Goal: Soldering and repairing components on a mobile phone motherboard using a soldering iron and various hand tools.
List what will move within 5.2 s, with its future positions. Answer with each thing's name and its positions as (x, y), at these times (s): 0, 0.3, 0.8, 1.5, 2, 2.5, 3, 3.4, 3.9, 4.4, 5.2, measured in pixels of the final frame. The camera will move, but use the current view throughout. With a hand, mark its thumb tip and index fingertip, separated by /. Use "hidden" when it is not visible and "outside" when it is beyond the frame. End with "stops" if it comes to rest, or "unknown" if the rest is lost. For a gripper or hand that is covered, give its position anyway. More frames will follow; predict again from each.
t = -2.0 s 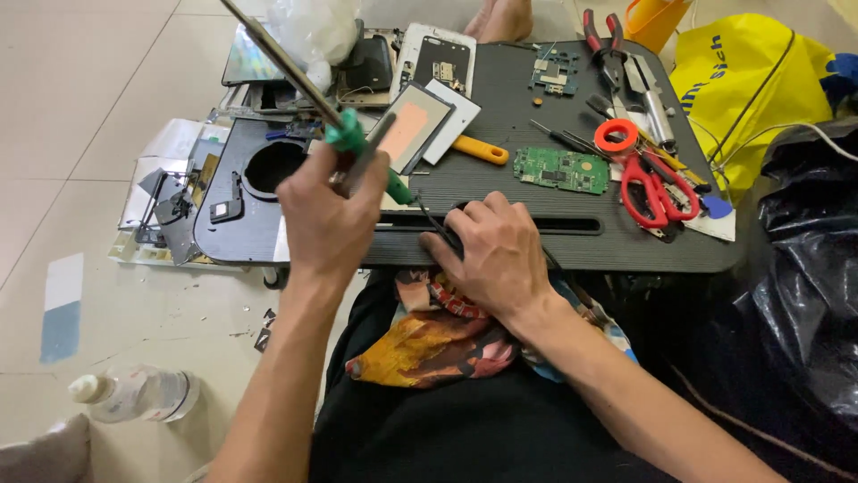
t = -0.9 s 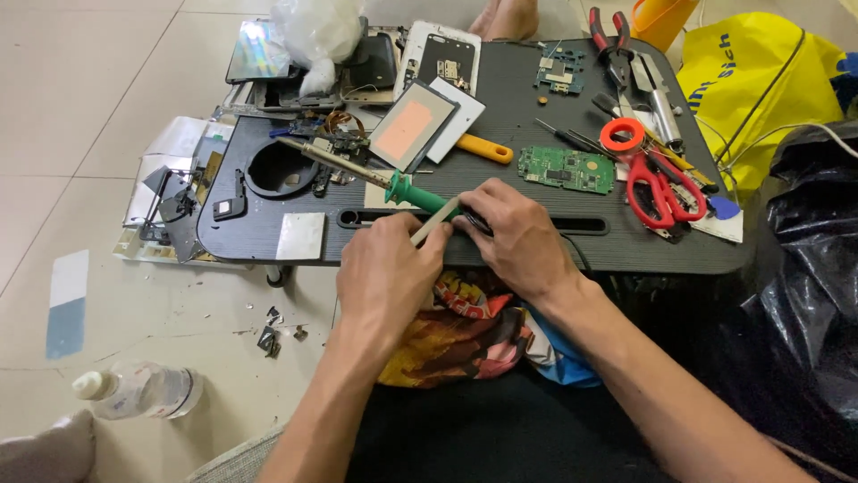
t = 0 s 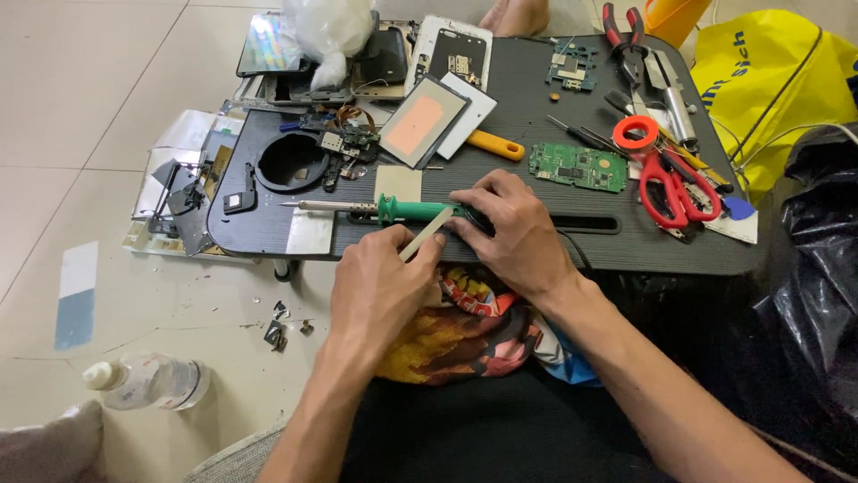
green soldering iron: (386, 209) (386, 208) (395, 210) (397, 198) (385, 199) (379, 204) (277, 151) (272, 160) (263, 159) (260, 158) (269, 155)
metal tweezers: (426, 232) (426, 231) (424, 231) (455, 203) (453, 199) (439, 197) (327, 152) (308, 148) (303, 147) (304, 146) (329, 146)
left hand: (440, 250)/(428, 260) (442, 246)/(428, 259) (440, 241)/(426, 252) (451, 215)/(449, 209) (443, 218)/(439, 194) (427, 219)/(428, 205) (322, 171)/(322, 158) (302, 165)/(296, 153) (299, 163)/(292, 151) (300, 162)/(291, 145) (324, 162)/(320, 140)
right hand: (454, 216)/(452, 197) (452, 217)/(451, 189) (476, 213)/(471, 201) (475, 214)/(475, 205) (467, 209)/(468, 204) (464, 219)/(459, 206) (365, 198)/(350, 176) (349, 201)/(330, 158) (344, 206)/(326, 159) (346, 199)/(331, 160) (360, 196)/(356, 169)

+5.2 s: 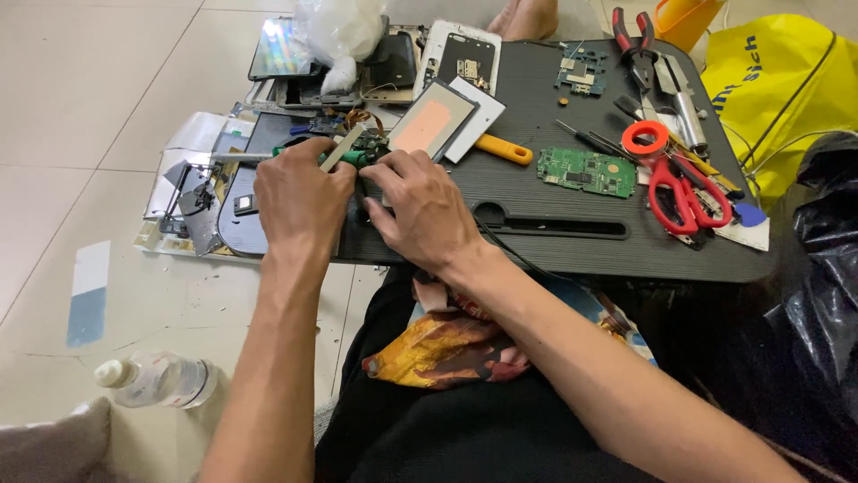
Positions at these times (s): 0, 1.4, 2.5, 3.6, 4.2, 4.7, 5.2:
green soldering iron: (282, 157) (403, 92) (393, 114) (381, 117) (392, 118) (390, 116) (450, 107)
metal tweezers: (341, 149) (419, 140) (408, 154) (395, 151) (401, 155) (401, 155) (455, 161)
yellow-handled knife: (497, 146) (497, 146) (538, 137) (558, 145) (579, 157) (489, 152) (484, 157)
phone panel with orange patch: (432, 122) (432, 122) (444, 135) (441, 153) (417, 163) stops
white rectangular plate: (479, 115) (479, 115) (489, 138) (491, 140) (501, 142) (455, 130) (458, 124)
white phone frame with black insert: (461, 59) (461, 59) (461, 59) (479, 65) (485, 58) stops
left hand: (335, 165)/(332, 142) (448, 146)/(446, 159) (435, 160)/(432, 190) (422, 159)/(422, 190) (417, 154)/(424, 193) (421, 156)/(426, 184) (487, 171)/(475, 176)
right hand: (371, 199)/(367, 172) (450, 174)/(445, 158) (549, 154)/(561, 138) (601, 141)/(585, 145) (594, 163)/(601, 163) (484, 183)/(492, 154) (507, 145)/(490, 158)

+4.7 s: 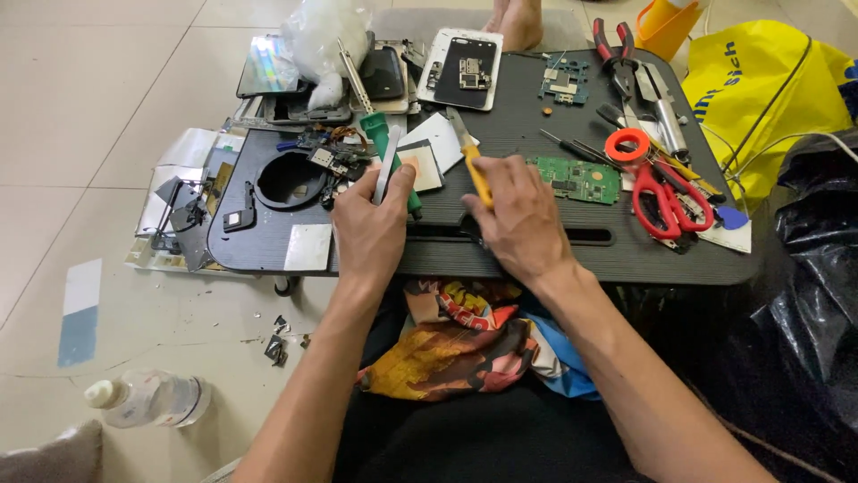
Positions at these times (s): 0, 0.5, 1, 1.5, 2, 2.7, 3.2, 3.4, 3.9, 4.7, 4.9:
green soldering iron: (374, 126) (433, 116) (588, 122) (688, 144) (668, 151) (661, 149) (661, 150) (666, 150) (684, 149) stops
metal tweezers: (386, 164) (441, 168) (559, 185) (559, 190) (535, 192) (534, 191) (531, 190) (526, 186) (444, 134) stops
green circuit board: (574, 180) (574, 180) (574, 180) (574, 180) (574, 180) (574, 180) (574, 180) (574, 180) (554, 174) (544, 177) (544, 177)
left hand: (406, 164)/(412, 191) (470, 177)/(460, 182) (591, 196)/(562, 179) (579, 209)/(552, 208) (546, 205)/(525, 213) (539, 202)/(524, 200) (536, 202)/(523, 201) (532, 196)/(521, 202) (448, 138)/(456, 156) (453, 154)/(449, 184) (453, 158)/(453, 175)
right hand: (470, 189)/(477, 160) (488, 151)/(474, 165) (577, 148)/(572, 174) (671, 169)/(654, 189) (665, 160)/(686, 170) (652, 158)/(671, 170) (669, 135)/(693, 150) (660, 107)/(672, 112) (499, 203)/(511, 189) (632, 157)/(638, 158) (565, 176)/(582, 158)

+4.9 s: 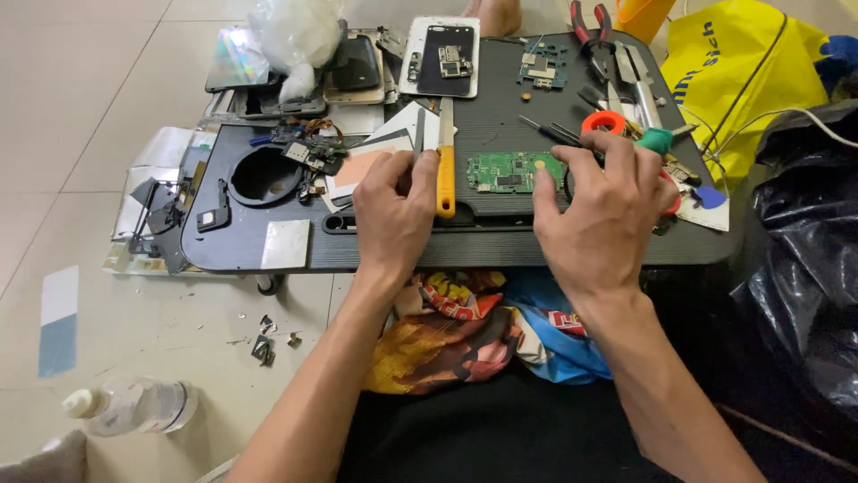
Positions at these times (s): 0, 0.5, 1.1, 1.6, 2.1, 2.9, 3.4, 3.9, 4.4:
green soldering iron: (654, 142) (651, 144) (664, 119) (477, 118) (403, 108) (399, 162) (403, 157) stops
metal tweezers: (418, 137) (412, 139) (399, 145) (404, 172) (409, 205) stops
left hand: (429, 155)/(431, 173) (425, 156)/(425, 183) (424, 160)/(422, 185) (435, 159)/(431, 100) (409, 114)/(389, 93) (348, 120)/(371, 146) (359, 119)/(377, 147) (364, 121)/(379, 147) (366, 122)/(379, 149)
right hand: (542, 169)/(559, 150) (650, 143)/(630, 180) (631, 140)/(617, 163) (449, 171)/(447, 204) (499, 150)/(513, 151) (515, 192)/(531, 140) stops

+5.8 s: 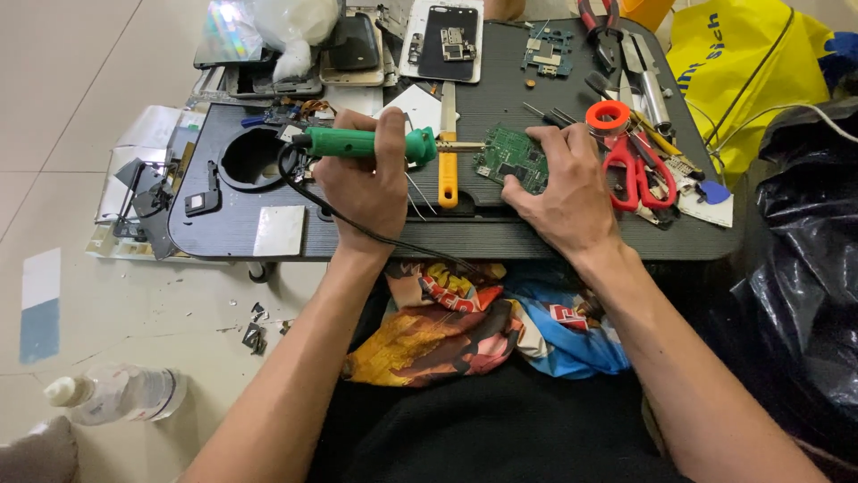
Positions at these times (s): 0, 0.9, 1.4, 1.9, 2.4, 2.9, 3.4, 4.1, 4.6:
green soldering iron: (420, 146) (381, 84) (397, 113) (404, 116) (400, 116) (393, 124) (394, 132) (402, 132) (415, 137)
green circuit board: (515, 158) (498, 159) (520, 171) (520, 171) (520, 171) (520, 171) (507, 164) (500, 163) (498, 162)
orange solder spool: (606, 115) (606, 115) (606, 115) (611, 114) (618, 84) (565, 152) (542, 140) (526, 143) (526, 144)
left hand: (392, 112)/(391, 136) (362, 77)/(367, 99) (366, 102)/(380, 120) (375, 104)/(390, 120) (371, 104)/(384, 120) (346, 83)/(371, 119) (360, 97)/(373, 126) (367, 94)/(381, 129) (391, 97)/(393, 133)
right hand: (511, 179)/(530, 133) (513, 163)/(507, 155) (575, 118)/(643, 104) (586, 121)/(619, 107) (617, 84)/(623, 67) (566, 114)/(556, 136) (523, 151)/(514, 143) (511, 146)/(511, 146) (510, 146)/(513, 152)

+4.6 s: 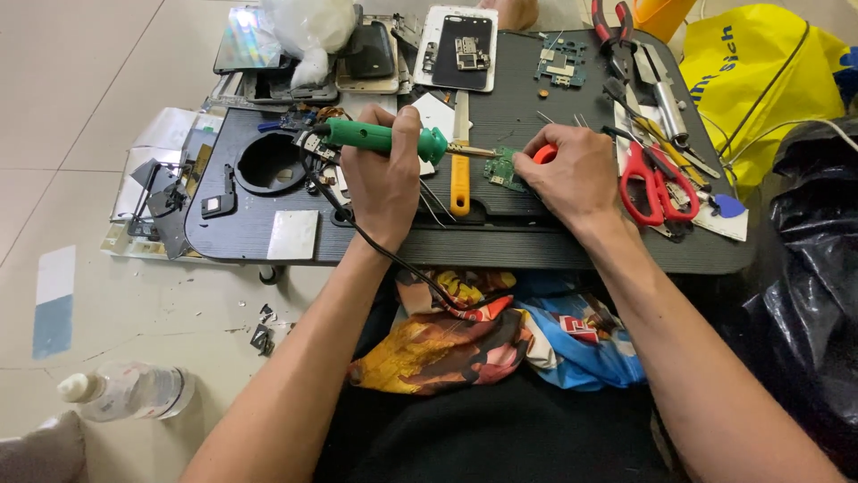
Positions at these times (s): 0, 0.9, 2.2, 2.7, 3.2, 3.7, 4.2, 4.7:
green soldering iron: (430, 145) (430, 146) (428, 113) (421, 130) (432, 140) stops
orange solder spool: (543, 156) (544, 158) (539, 157) (535, 157) (529, 165) stops
left hand: (408, 105)/(409, 140) (407, 104)/(408, 143) (430, 100)/(422, 93) (405, 96)/(404, 122) (421, 102)/(416, 128) stops

